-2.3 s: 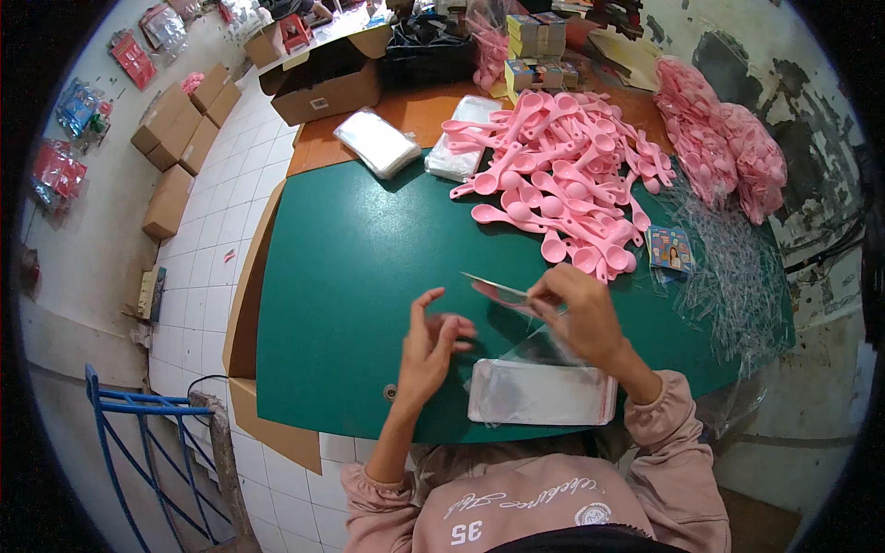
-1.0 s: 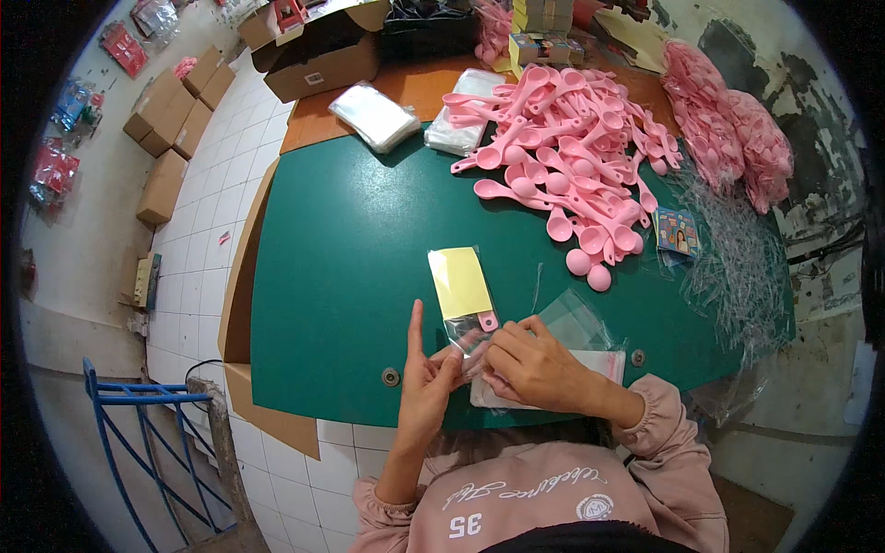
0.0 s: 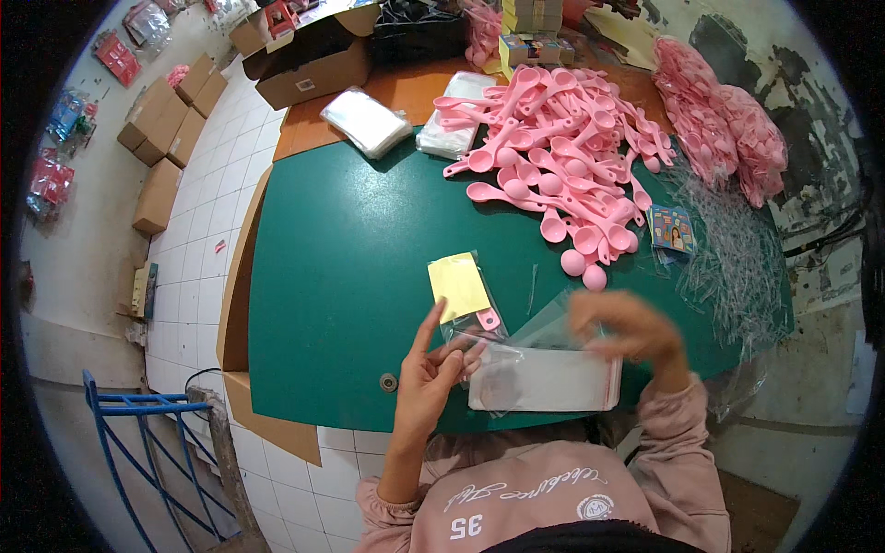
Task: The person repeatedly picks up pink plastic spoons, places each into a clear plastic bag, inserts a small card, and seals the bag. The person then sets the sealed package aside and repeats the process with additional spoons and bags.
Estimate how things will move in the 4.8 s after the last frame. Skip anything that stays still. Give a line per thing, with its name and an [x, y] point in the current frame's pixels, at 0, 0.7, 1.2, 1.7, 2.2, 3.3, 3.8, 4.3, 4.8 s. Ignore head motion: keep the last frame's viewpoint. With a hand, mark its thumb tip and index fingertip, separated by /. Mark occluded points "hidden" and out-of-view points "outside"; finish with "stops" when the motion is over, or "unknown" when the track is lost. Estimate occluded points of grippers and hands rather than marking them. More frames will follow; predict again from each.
pink plastic spoon: [485, 315] [490, 311] [493, 310] [491, 311] [305, 273] [278, 264] stops
printed card with yellow back: [458, 286] [467, 278] [459, 280] [457, 279] [281, 255] [260, 249] stops
clear plastic bag: [465, 301] [471, 291] [463, 285] [461, 286] [285, 260] [264, 255] stops
pink plastic spoon: hidden hidden hidden hidden hidden [607, 318] [607, 295] [607, 298] [564, 328]
left hand: [460, 353]/[442, 307] [460, 347]/[461, 328] [457, 330]/[452, 328] [457, 333]/[446, 323] [287, 291]/[269, 271] [533, 327]/[537, 307] [545, 310]/[536, 288] [547, 307]/[551, 306] [554, 315]/[561, 307]
right hand: [595, 349]/[589, 330] [505, 333]/[503, 321] [498, 311]/[503, 311] [496, 307]/[496, 296] [575, 250]/[568, 237] [630, 301]/[639, 285] [647, 279]/[660, 271] [643, 278]/[660, 272] [594, 287]/[608, 277]

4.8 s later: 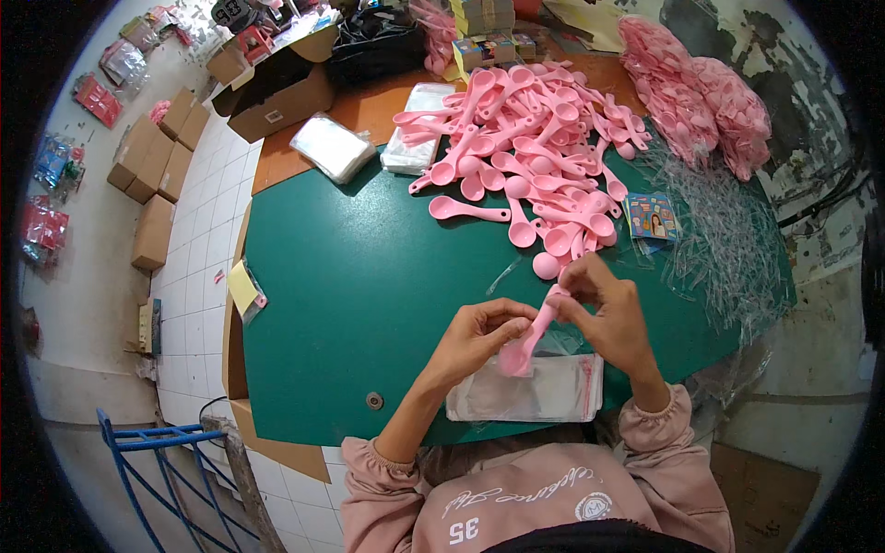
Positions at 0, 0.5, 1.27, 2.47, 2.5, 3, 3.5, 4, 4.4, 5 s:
pink plastic spoon: [532, 335] [537, 313] [493, 366] [483, 366] [483, 366] [498, 378] [479, 338] [469, 330] [461, 324] [458, 319]
printed card with yellow back: hidden hidden hidden [561, 305] [562, 306] [513, 357] [470, 316] [431, 291] [429, 294] [429, 286]
clear plastic bag: [523, 355] [518, 352] [499, 355] [495, 354] [495, 353] [510, 367] [488, 324] [438, 305] [436, 307] [436, 300]
left hand: [525, 321]/[534, 312] [515, 326]/[530, 325] [510, 316]/[530, 313] [512, 313]/[525, 315] [512, 315]/[523, 316] [513, 329]/[499, 284] [448, 341]/[444, 297] [437, 348]/[417, 313] [444, 360]/[411, 318] [441, 352]/[434, 318]
right hand: [559, 291]/[573, 278] [566, 280]/[581, 272] [617, 249]/[611, 231] [603, 279]/[580, 261] [600, 285]/[578, 266] [528, 343]/[534, 326] [522, 319]/[528, 310] [477, 368]/[472, 347] [467, 377]/[464, 361] [523, 354]/[518, 335]

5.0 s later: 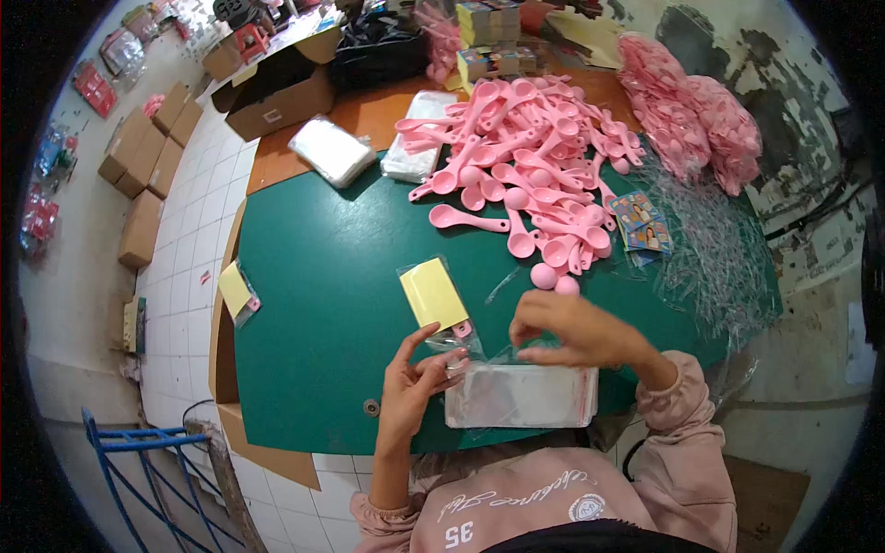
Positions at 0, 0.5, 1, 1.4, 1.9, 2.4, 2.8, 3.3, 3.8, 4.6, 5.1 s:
pink plastic spoon: [460, 328] [467, 332] [461, 339] [466, 327] [471, 327] [476, 326] [474, 325] [295, 302] [285, 299] stops
printed card with yellow back: [433, 294] [436, 305] [434, 305] [435, 296] [439, 297] [439, 296] [439, 294] [271, 287] [264, 283] stops
clear plastic bag: [440, 308] [441, 314] [441, 319] [443, 310] [447, 311] [442, 300] [442, 299] [276, 291] [268, 287] stops
pink plastic spoon: hidden hidden hidden hidden hidden hidden hidden hidden [523, 216] [498, 288] [495, 275]
clear plastic bag: [540, 342] [540, 342] [540, 342] [540, 342] [540, 342] [540, 342] [540, 342] [540, 342] [523, 343] [482, 330] [477, 313]
left hand: [440, 360]/[432, 327] [449, 369]/[424, 325] [441, 357]/[425, 322] [440, 354]/[452, 346] [436, 362]/[443, 357] [452, 355]/[445, 354] [447, 354]/[437, 341] [313, 317]/[293, 299] [508, 347]/[503, 332] [484, 303]/[481, 286] [465, 288]/[486, 299]
right hand: [524, 362]/[519, 344] [467, 390]/[464, 373] [507, 378]/[510, 366] [628, 258]/[629, 218] [483, 344]/[484, 331] [479, 326]/[484, 323] [477, 322]/[476, 309] [531, 238]/[513, 225] [538, 233]/[534, 223] [515, 265]/[510, 258] [517, 264]/[512, 240]

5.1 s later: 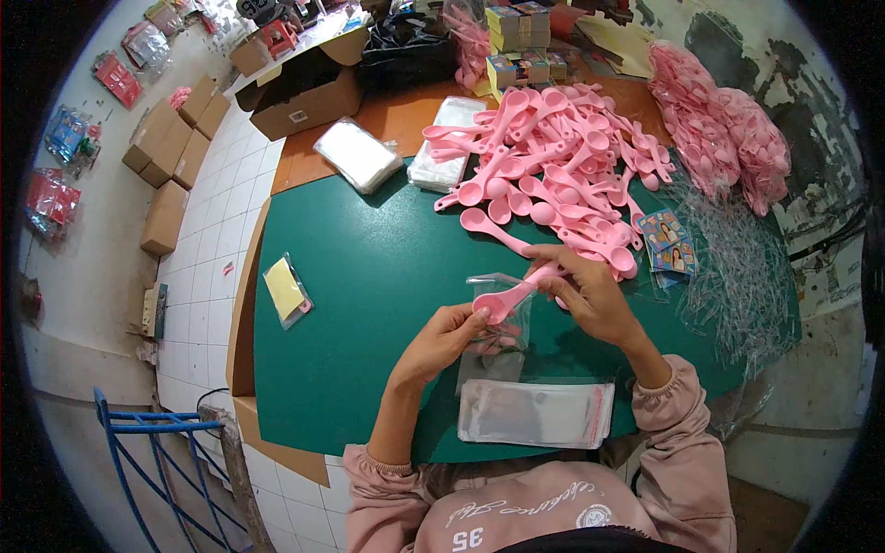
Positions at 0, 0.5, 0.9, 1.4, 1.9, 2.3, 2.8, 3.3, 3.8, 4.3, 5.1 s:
pink plastic spoon: [517, 292] [508, 311] [484, 343] [460, 334] [467, 336] [468, 340] [473, 342] [479, 348] [492, 350] [508, 303] [502, 320]
printed card with yellow back: hidden hidden hidden hidden [667, 231] [661, 227] [565, 229] [530, 305] [510, 339] [508, 290] [476, 296]
clear plastic bag: [495, 335] [505, 331] [489, 325] [470, 304] [482, 310] [486, 313] [489, 322] [493, 334] [506, 343] [519, 297] [477, 311]
left hand: [487, 303]/[507, 314] [499, 313]/[516, 320] [481, 297]/[506, 302] [454, 271]/[479, 274] [470, 278]/[490, 283] [481, 281]/[499, 288] [491, 284]/[507, 295] [507, 305]/[516, 297] [513, 322]/[502, 261] [464, 322]/[441, 280] [470, 360]/[438, 320]
right hand: [540, 282]/[536, 257] [530, 288]/[538, 265] [547, 313]/[506, 307] [543, 297]/[526, 282] [690, 198]/[686, 186] [675, 219]/[682, 199] [588, 230]/[591, 219] [549, 292]/[550, 280] [531, 324]/[519, 306] [535, 295]/[534, 284] [488, 388]/[488, 367]

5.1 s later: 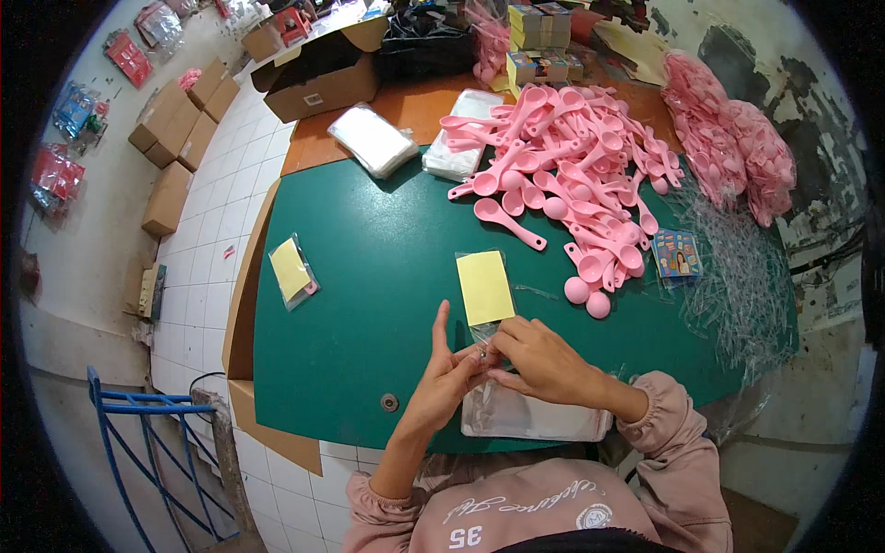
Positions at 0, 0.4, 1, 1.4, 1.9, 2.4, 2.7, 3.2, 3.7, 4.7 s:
pink plastic spoon: [511, 311] [508, 319] [501, 320] [513, 318] [514, 325] [512, 327] [398, 300] [329, 278] stops
printed card with yellow back: [485, 286] [482, 284] [481, 282] [490, 283] [484, 292] [483, 294] [360, 275] [305, 263] stops
clear plastic bag: [487, 300] [485, 299] [485, 304] [496, 304] [487, 298] [485, 300] [366, 280] [309, 270] stops
pink plastic spoon: [507, 223] [507, 223] [507, 223] [507, 223] [507, 223] [507, 223] [507, 223] [507, 223] [514, 222] [629, 373]
left hand: [478, 350]/[446, 308] [481, 345]/[444, 298] [470, 341]/[483, 320] [469, 343]/[480, 323] [478, 344]/[471, 342] [476, 339]/[471, 325] [370, 316]/[358, 290] [562, 382]/[562, 357] [568, 387]/[571, 370] [551, 371]/[558, 360]
right hand: [494, 378]/[496, 357] [494, 375]/[495, 360] [736, 245]/[733, 225] [519, 337]/[521, 320] [519, 319]/[523, 320] [518, 320]/[516, 307] [544, 302]/[540, 280] [742, 222]/[742, 215] [536, 245]/[537, 232] [630, 355]/[629, 336]

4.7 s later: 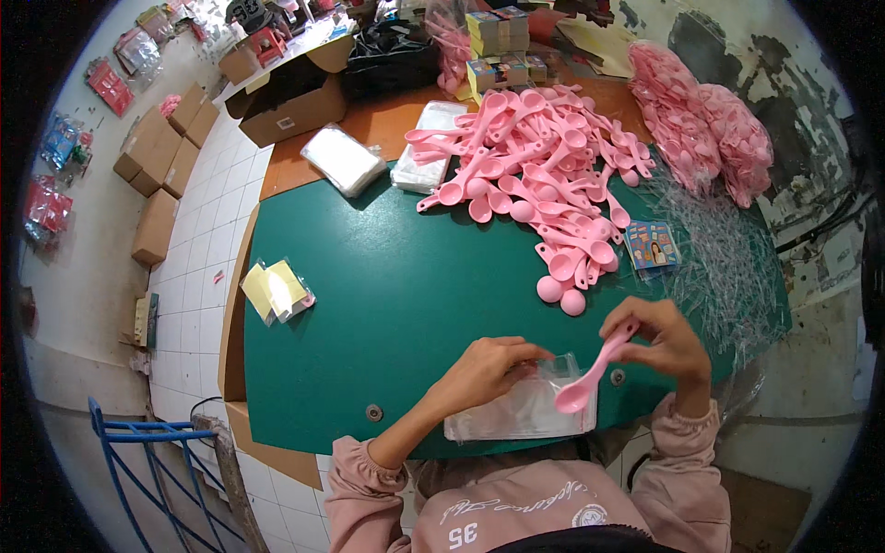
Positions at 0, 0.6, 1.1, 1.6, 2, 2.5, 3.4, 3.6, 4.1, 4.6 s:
pink plastic spoon: [596, 369] [590, 333] [555, 315] [487, 364] [470, 340] [476, 344] [477, 348] [486, 317] [491, 301] [495, 287]
printed card with yellow back: [650, 245] [650, 245] [650, 245] [650, 245] [652, 246] [600, 242] [503, 308] [502, 293] [472, 252] [475, 254]
clear plastic bag: [536, 388] [507, 340] [508, 347] [490, 348] [486, 311] [489, 320] [495, 332] [511, 301] [481, 275] [480, 273]
left hand: [530, 372]/[535, 361] [501, 332]/[497, 314] [517, 333]/[519, 309] [510, 307]/[527, 323] [479, 280]/[504, 286] [499, 291]/[519, 295] [487, 307]/[480, 263] [460, 317]/[465, 284] [464, 309]/[448, 278] [467, 321]/[449, 285]
right hand: [603, 350]/[602, 332] [610, 315]/[606, 304] [589, 295]/[602, 273] [557, 345]/[543, 313] [667, 249]/[678, 238] [636, 235]/[639, 223] [522, 305]/[525, 297] [525, 297]/[528, 290] [500, 329]/[491, 297] [484, 346]/[482, 329]

